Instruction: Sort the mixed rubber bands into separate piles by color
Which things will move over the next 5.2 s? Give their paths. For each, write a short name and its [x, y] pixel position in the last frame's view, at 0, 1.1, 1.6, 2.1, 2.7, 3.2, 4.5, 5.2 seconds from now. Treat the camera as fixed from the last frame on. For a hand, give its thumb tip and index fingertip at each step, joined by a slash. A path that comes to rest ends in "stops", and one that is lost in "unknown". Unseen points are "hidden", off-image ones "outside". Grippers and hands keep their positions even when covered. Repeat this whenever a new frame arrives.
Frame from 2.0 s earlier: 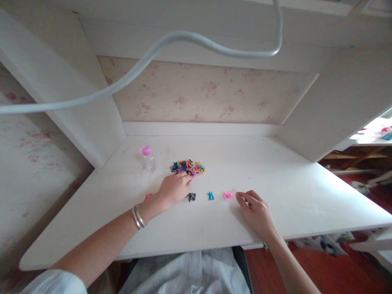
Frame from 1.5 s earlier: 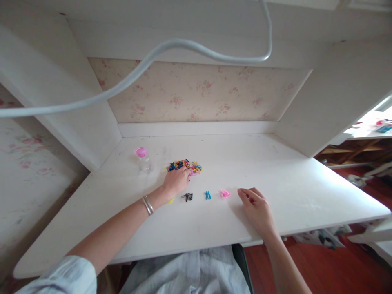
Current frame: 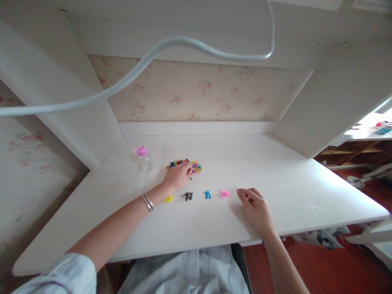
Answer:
pink rubber band: hidden hidden [194, 170] [223, 188] hidden hidden hidden hidden
left hand: [192, 170]/[191, 171] [192, 170]/[192, 170] [194, 171]/[195, 172] [221, 187]/[224, 187] [210, 175]/[213, 176] [140, 201]/[138, 199] [137, 206]/[138, 203] [158, 196]/[160, 196]
right hand: [240, 192]/[237, 193] [239, 192]/[236, 193] [239, 192]/[236, 194] [239, 192]/[236, 194] [239, 192]/[236, 194] [221, 186]/[219, 189] [194, 180]/[191, 182] [196, 194]/[193, 195]

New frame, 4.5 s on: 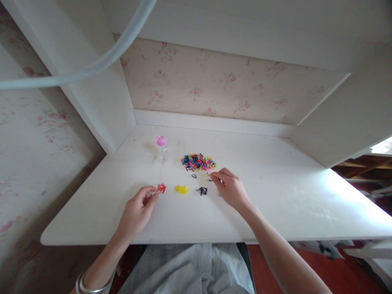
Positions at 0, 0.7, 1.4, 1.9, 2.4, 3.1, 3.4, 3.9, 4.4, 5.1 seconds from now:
black rubber band: [194, 176] [194, 176] [194, 176] [198, 175] [205, 189] hidden hidden hidden hidden hidden
black rubber band: [210, 180] [210, 180] [210, 180] [210, 180] [210, 180] [210, 180] [210, 181] [201, 190] hidden hidden
left hand: [158, 194]/[157, 192] [179, 188]/[180, 187] [195, 174]/[196, 175] [199, 175]/[199, 176] [205, 189]/[205, 191] [167, 197]/[170, 193] [157, 196]/[159, 193] [161, 198]/[164, 195] [168, 192]/[171, 190] [208, 174]/[207, 176]
right hand: [214, 177]/[209, 177] [216, 190]/[211, 191] [231, 208]/[224, 207] [230, 209]/[223, 208] [230, 209]/[223, 208] [215, 181]/[212, 181] [213, 179]/[211, 182] [209, 189]/[202, 191] [232, 192]/[224, 190] [240, 203]/[234, 200]

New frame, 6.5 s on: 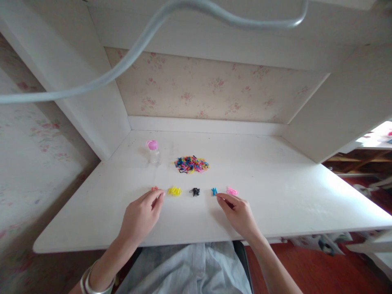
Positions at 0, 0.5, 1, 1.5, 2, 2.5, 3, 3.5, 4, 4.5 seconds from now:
yellow rubber band: hidden hidden [193, 170] [197, 171] [180, 188] [175, 191] hidden hidden hidden hidden
yellow rubber band: hidden hidden hidden hidden hidden hidden hidden [192, 172] [182, 176] [174, 190]
left hand: [163, 197]/[164, 194] [156, 209]/[158, 207] [158, 211]/[161, 209] [158, 212]/[161, 209] [159, 212]/[162, 209] [159, 212]/[162, 209] [173, 190]/[174, 191] [193, 173]/[189, 175] [180, 177]/[179, 178] [172, 192]/[171, 194]
right hand: [221, 197]/[216, 197] [193, 173]/[193, 173] [194, 170]/[194, 174] [200, 169]/[199, 175] [183, 185]/[183, 190] [178, 192]/[182, 200] [210, 204]/[205, 207] [214, 210]/[208, 212] stops

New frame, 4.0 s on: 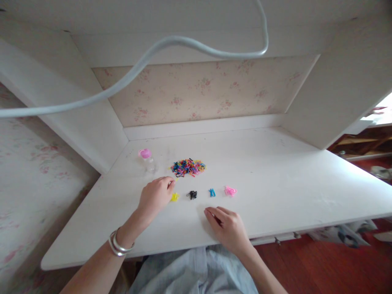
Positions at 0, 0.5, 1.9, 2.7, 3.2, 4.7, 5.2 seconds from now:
yellow rubber band: [176, 181] [169, 196] hidden hidden hidden hidden hidden
yellow rubber band: hidden hidden [209, 167] [177, 196] hidden hidden hidden
left hand: [173, 183]/[173, 184] [166, 199]/[166, 201] [164, 214]/[168, 215] [165, 215]/[170, 214] [178, 196]/[181, 197] [195, 162]/[197, 161] [191, 146]/[192, 148]
right hand: [208, 213]/[204, 215] [208, 213]/[204, 215] [211, 166]/[212, 170] [182, 197]/[181, 200] [232, 205]/[231, 205] [229, 208]/[227, 207] [229, 209]/[227, 208]

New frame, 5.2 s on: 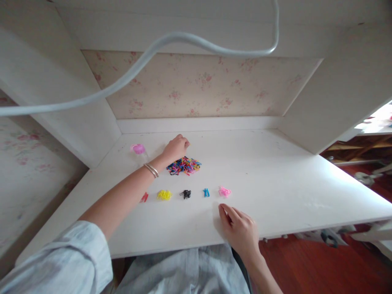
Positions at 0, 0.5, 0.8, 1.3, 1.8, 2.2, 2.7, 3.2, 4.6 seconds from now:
left hand: [188, 144]/[188, 146] [161, 185]/[161, 186] [160, 196]/[160, 196] [158, 199]/[160, 199] [154, 213]/[155, 216] [154, 214]/[155, 217] [153, 214]/[155, 217] [153, 216]/[155, 217] [161, 179]/[163, 182]
right hand: [223, 211]/[221, 209] [222, 210]/[220, 208] [221, 210]/[220, 208] [220, 210]/[219, 208] [202, 165]/[201, 165] [197, 162]/[199, 161] [198, 160]/[199, 160] [194, 160]/[195, 162] [194, 214]/[191, 213]

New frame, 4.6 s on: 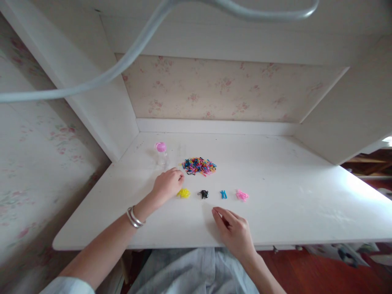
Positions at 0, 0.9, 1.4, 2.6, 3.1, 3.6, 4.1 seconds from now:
red rubber band: hidden [184, 164] [165, 184] hidden hidden hidden hidden
black rubber band: hidden [184, 176] [184, 176] [183, 174] [202, 192] hidden hidden
left hand: [182, 177]/[183, 180] [182, 164]/[181, 165] [163, 186]/[164, 185] [156, 202]/[158, 202] [158, 202]/[159, 202] [175, 193]/[176, 195] [186, 167]/[187, 166]
right hand: [216, 214]/[211, 212] [214, 215]/[209, 214] [212, 216]/[208, 215] [185, 173]/[186, 177] [208, 193]/[207, 198] [231, 196]/[226, 196] [240, 210]/[235, 208]

